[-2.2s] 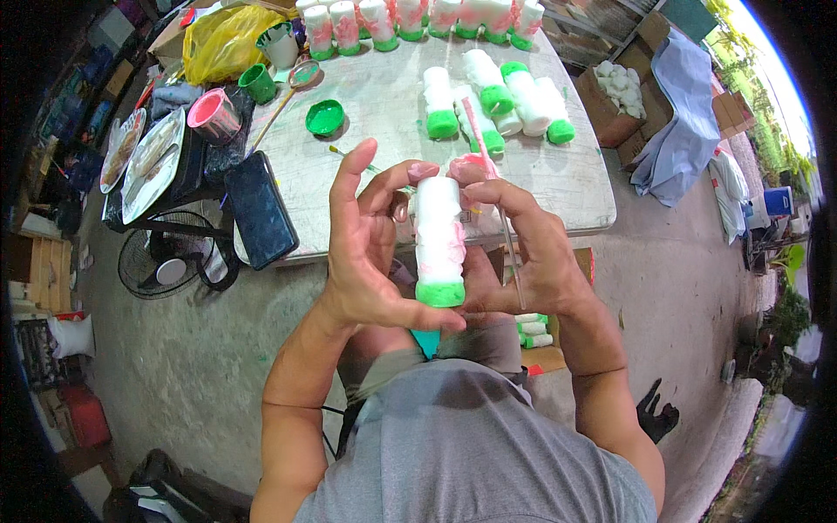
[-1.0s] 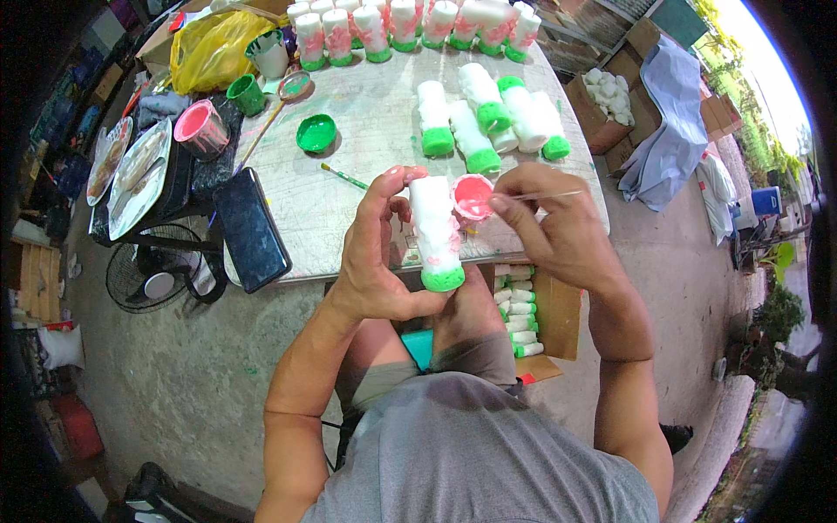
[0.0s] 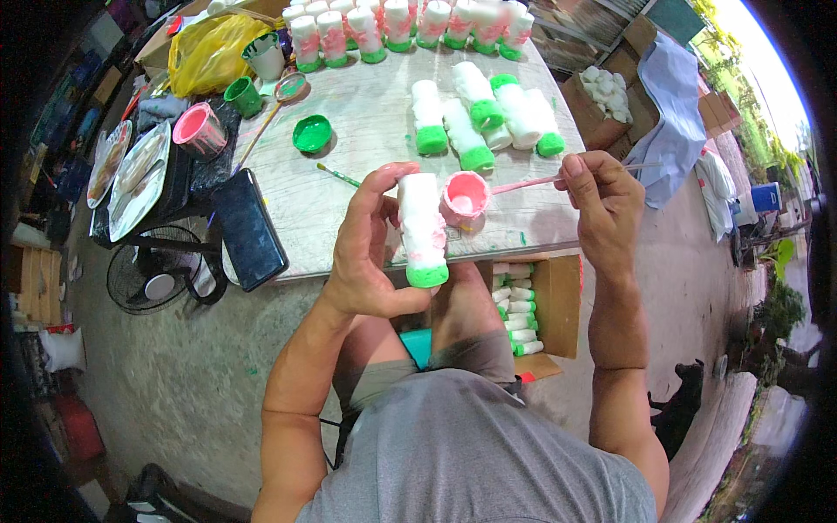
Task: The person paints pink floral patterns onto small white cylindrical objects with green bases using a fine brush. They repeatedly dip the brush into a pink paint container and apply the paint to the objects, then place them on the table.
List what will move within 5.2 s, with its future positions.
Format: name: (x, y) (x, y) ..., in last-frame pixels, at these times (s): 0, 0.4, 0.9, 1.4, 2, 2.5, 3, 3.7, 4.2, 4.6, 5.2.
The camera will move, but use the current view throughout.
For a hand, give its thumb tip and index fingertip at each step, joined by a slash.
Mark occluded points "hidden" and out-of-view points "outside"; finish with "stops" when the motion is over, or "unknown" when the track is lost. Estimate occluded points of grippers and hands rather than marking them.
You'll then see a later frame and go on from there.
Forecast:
pink-stained fine paintbrush with clear handle: (565, 178) (587, 211) (530, 252) (533, 243) (532, 241) (511, 289) (522, 294) (521, 253) (526, 241) (525, 260) (520, 273)
left hand: (427, 280)/(389, 164) (432, 277)/(385, 162) (443, 277)/(404, 182) (446, 281)/(398, 177) (446, 283)/(389, 174) (451, 283)/(400, 174) (449, 279)/(402, 171) (443, 279)/(398, 169) (442, 278)/(399, 171) stops
right hand: (567, 161)/(558, 170) (588, 205)/(573, 201) (523, 249)/(522, 241) (535, 235)/(533, 232) (535, 233)/(529, 232) (474, 281)/(490, 272) (491, 300)/(505, 278) (518, 257)/(518, 240) (527, 239)/(522, 232) (509, 268)/(516, 247) (488, 269)/(501, 260)

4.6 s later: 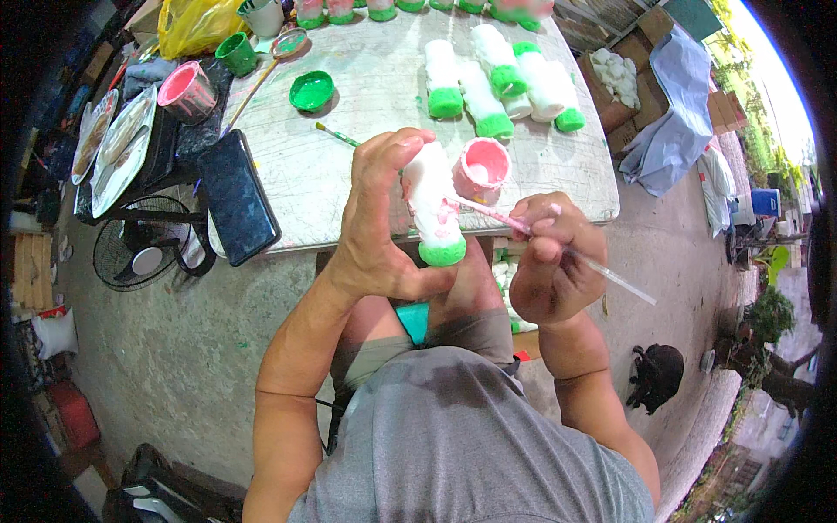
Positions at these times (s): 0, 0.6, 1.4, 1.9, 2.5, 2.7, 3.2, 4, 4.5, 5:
pink-stained fine paintbrush with clear handle: (552, 242) (544, 256) (561, 236) (538, 265) (547, 167) (547, 169) (554, 173) (557, 190) (555, 182) (561, 201)
left hand: (455, 256)/(420, 137) (457, 258)/(420, 136) (453, 254)/(428, 142) (453, 253)/(434, 142) (453, 259)/(443, 151) (450, 258)/(440, 153) (447, 260)/(439, 154) (450, 259)/(440, 150) (448, 260)/(439, 155) (450, 256)/(431, 158)
right hand: (536, 250)/(541, 226) (509, 249)/(523, 239) (550, 249)/(550, 225) (505, 254)/(518, 252) (541, 156)/(528, 158) (546, 155)/(531, 155) (547, 159)/(537, 166) (549, 180)/(539, 179) (551, 167)/(540, 175) (554, 191)/(545, 190)

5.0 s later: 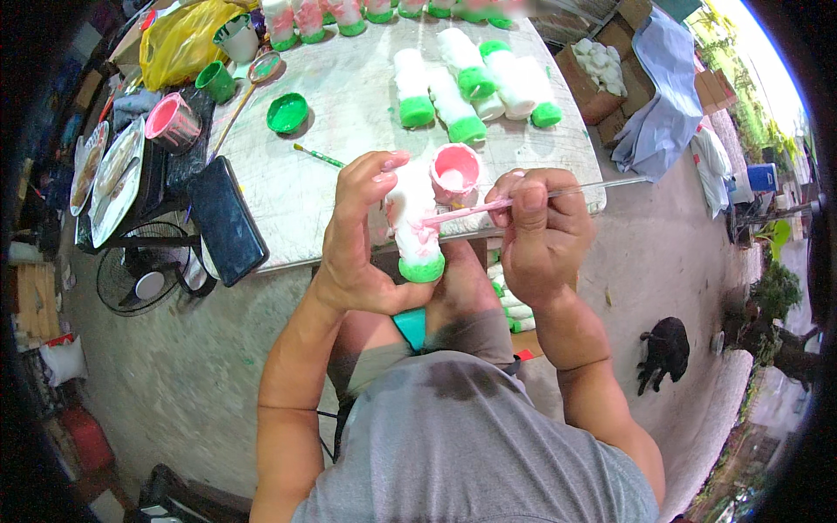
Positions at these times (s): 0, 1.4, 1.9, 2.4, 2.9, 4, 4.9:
pink-stained fine paintbrush with clear handle: (534, 199) (515, 276) (528, 206) (539, 194) (542, 153) (568, 157) (529, 198)
left hand: (431, 263)/(395, 170) (431, 262)/(374, 146) (426, 261)/(391, 159) (434, 263)/(391, 161) (422, 268)/(375, 152) (419, 274)/(372, 146) (425, 260)/(389, 158)
right hand: (524, 189)/(518, 189) (474, 267)/(493, 255) (533, 197)/(530, 194) (516, 185)/(518, 182) (508, 152)/(519, 149) (556, 152)/(556, 153) (505, 189)/(512, 185)

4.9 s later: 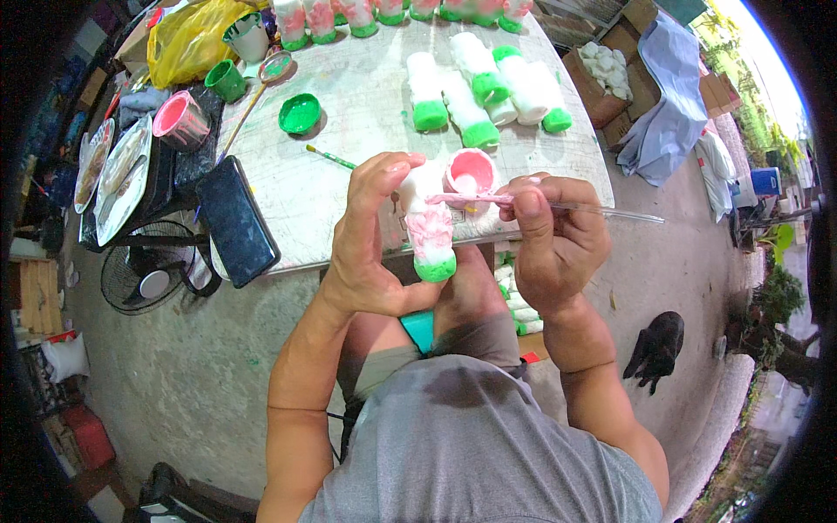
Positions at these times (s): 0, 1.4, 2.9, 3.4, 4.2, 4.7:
pink-stained fine paintbrush with clear handle: (544, 204) (561, 187) (556, 165) (547, 163) (531, 273) (539, 193)
left hand: (439, 264)/(408, 161) (439, 275)/(399, 165) (449, 293)/(424, 171) (451, 290)/(426, 172) (452, 296)/(404, 165) (450, 288)/(384, 161)
right hand: (521, 195)/(528, 191) (559, 176)/(550, 173) (534, 158)/(535, 154) (531, 155)/(528, 156) (482, 272)/(505, 251) (523, 187)/(520, 183)

